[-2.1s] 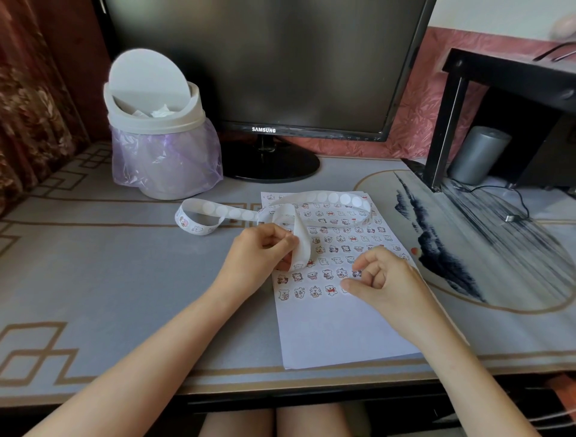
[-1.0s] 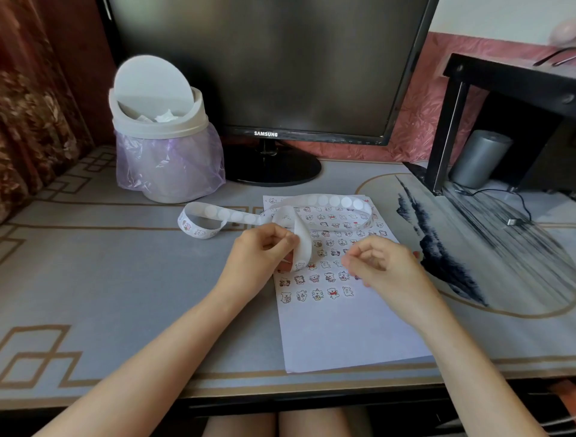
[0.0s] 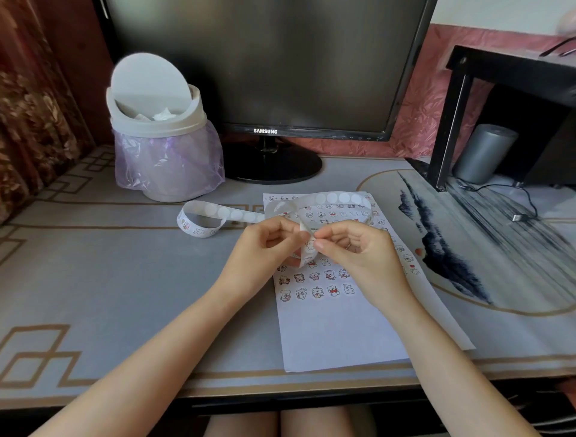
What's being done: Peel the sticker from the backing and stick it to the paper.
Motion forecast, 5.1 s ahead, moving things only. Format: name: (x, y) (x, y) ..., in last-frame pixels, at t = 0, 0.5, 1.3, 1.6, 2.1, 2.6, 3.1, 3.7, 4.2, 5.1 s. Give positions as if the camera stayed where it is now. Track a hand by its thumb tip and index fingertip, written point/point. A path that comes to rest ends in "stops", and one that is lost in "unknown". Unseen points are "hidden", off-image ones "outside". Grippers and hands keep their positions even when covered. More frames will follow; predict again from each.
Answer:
small round cartoon sticker: (309, 241) (310, 247) (346, 266) (367, 284) (363, 287) stops
left hand: (307, 233)/(306, 241) (305, 237)/(305, 243) (303, 241)/(300, 249) (304, 242)/(301, 250) (304, 243)/(302, 250) (303, 243)/(301, 251) (303, 243)/(302, 251) (302, 245)/(302, 252) (302, 243)/(301, 251) (300, 223)/(300, 231)
right hand: (313, 244)/(314, 236) (313, 246)/(313, 242) (347, 258)/(348, 259) (364, 277)/(366, 277) (358, 280)/(362, 280) (357, 281)/(363, 281) (356, 282)/(363, 284) (362, 274)/(369, 271) (359, 286)/(368, 272) (309, 248)/(317, 239)

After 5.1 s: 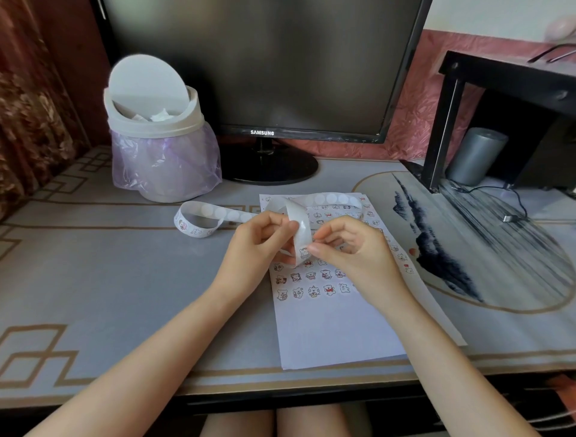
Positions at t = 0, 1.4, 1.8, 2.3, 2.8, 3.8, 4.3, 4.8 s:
small round cartoon sticker: (305, 252) (309, 244) (310, 244) (307, 246) (308, 247) (376, 281) (373, 284) (373, 285)
left hand: (297, 223)/(297, 231) (303, 234)/(307, 244) (304, 233)/(307, 242) (301, 234)/(301, 244) (301, 234)/(300, 246) (301, 242)/(301, 252) stops
right hand: (306, 248)/(314, 238) (310, 241)/(313, 232) (311, 241)/(312, 235) (309, 243)/(310, 241) (311, 243)/(313, 245) (373, 274)/(375, 274) (368, 278)/(372, 277) (367, 280)/(371, 280)

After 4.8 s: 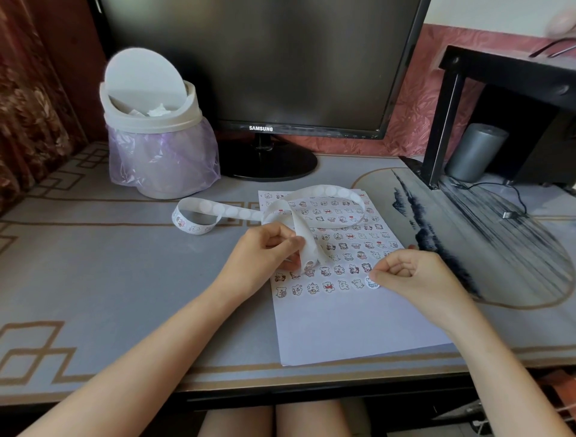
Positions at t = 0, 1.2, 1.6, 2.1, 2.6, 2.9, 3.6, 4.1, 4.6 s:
small round cartoon sticker: hidden hidden hidden hidden (305, 248) (305, 244) (309, 236) (310, 239) (318, 240)
left hand: (301, 239)/(299, 249) (300, 241)/(298, 251) (301, 241)/(299, 251) (300, 238)/(298, 249) (292, 218)/(295, 230) (293, 218)/(296, 227) (301, 227)/(303, 234) (303, 229)/(305, 240) (298, 232)/(299, 241)
right hand: (366, 277)/(371, 276) (363, 270)/(380, 263) (366, 274)/(380, 265) (375, 276)/(382, 268) (304, 249)/(309, 246) (308, 243)/(309, 235) (311, 236)/(314, 229) (311, 238)/(313, 233) (319, 242)/(322, 241)

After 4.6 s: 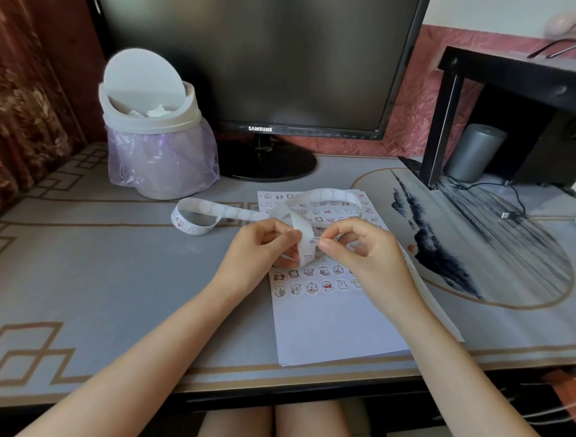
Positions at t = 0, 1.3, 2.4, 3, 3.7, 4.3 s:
small round cartoon sticker: (317, 241) (385, 280) stops
right hand: (318, 243)/(321, 242) (382, 275)/(384, 274) (377, 275)/(386, 276) (377, 271)/(392, 267) (382, 282)/(391, 268) (390, 260)/(394, 262)

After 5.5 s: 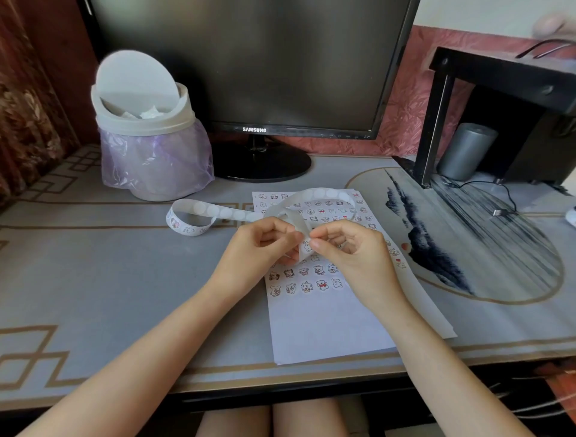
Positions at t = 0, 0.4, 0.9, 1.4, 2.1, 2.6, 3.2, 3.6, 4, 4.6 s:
small round cartoon sticker: (307, 243) (306, 243) (308, 242) (317, 246) (395, 276) stops
left hand: (300, 234)/(300, 240) (300, 236)/(300, 240) (302, 237)/(302, 242) (297, 234)/(295, 242) (299, 243)/(297, 249) stops
right hand: (308, 243)/(309, 235) (307, 241)/(310, 233) (308, 242)/(309, 238) (313, 247)/(315, 246) (393, 269)/(395, 270) (391, 270)/(392, 270) (389, 271)/(392, 271) (387, 273)/(393, 274) (396, 268)/(401, 263) (388, 271)/(399, 266)

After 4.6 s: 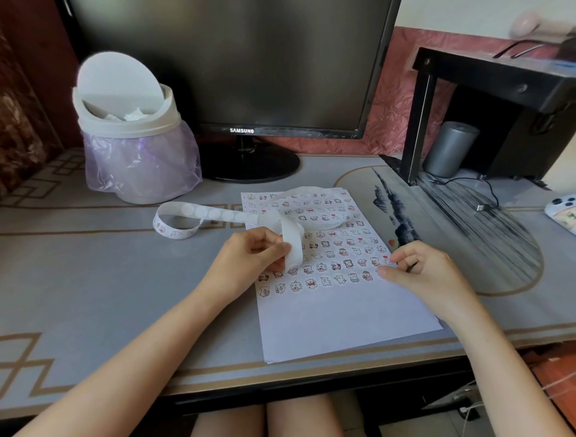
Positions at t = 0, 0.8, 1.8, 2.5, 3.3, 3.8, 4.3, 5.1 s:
small round cartoon sticker: hidden hidden (292, 242) (293, 248) (392, 265) (396, 270) stops
left hand: (288, 244)/(286, 253) (288, 244)/(286, 253) (285, 224)/(287, 234) (289, 236)/(288, 243) (287, 242)/(284, 250) stops
right hand: (375, 267)/(387, 262) (377, 263)/(387, 263) (293, 241)/(296, 232) (297, 247)/(295, 244) (390, 258)/(391, 261) (394, 264)/(394, 263) stops

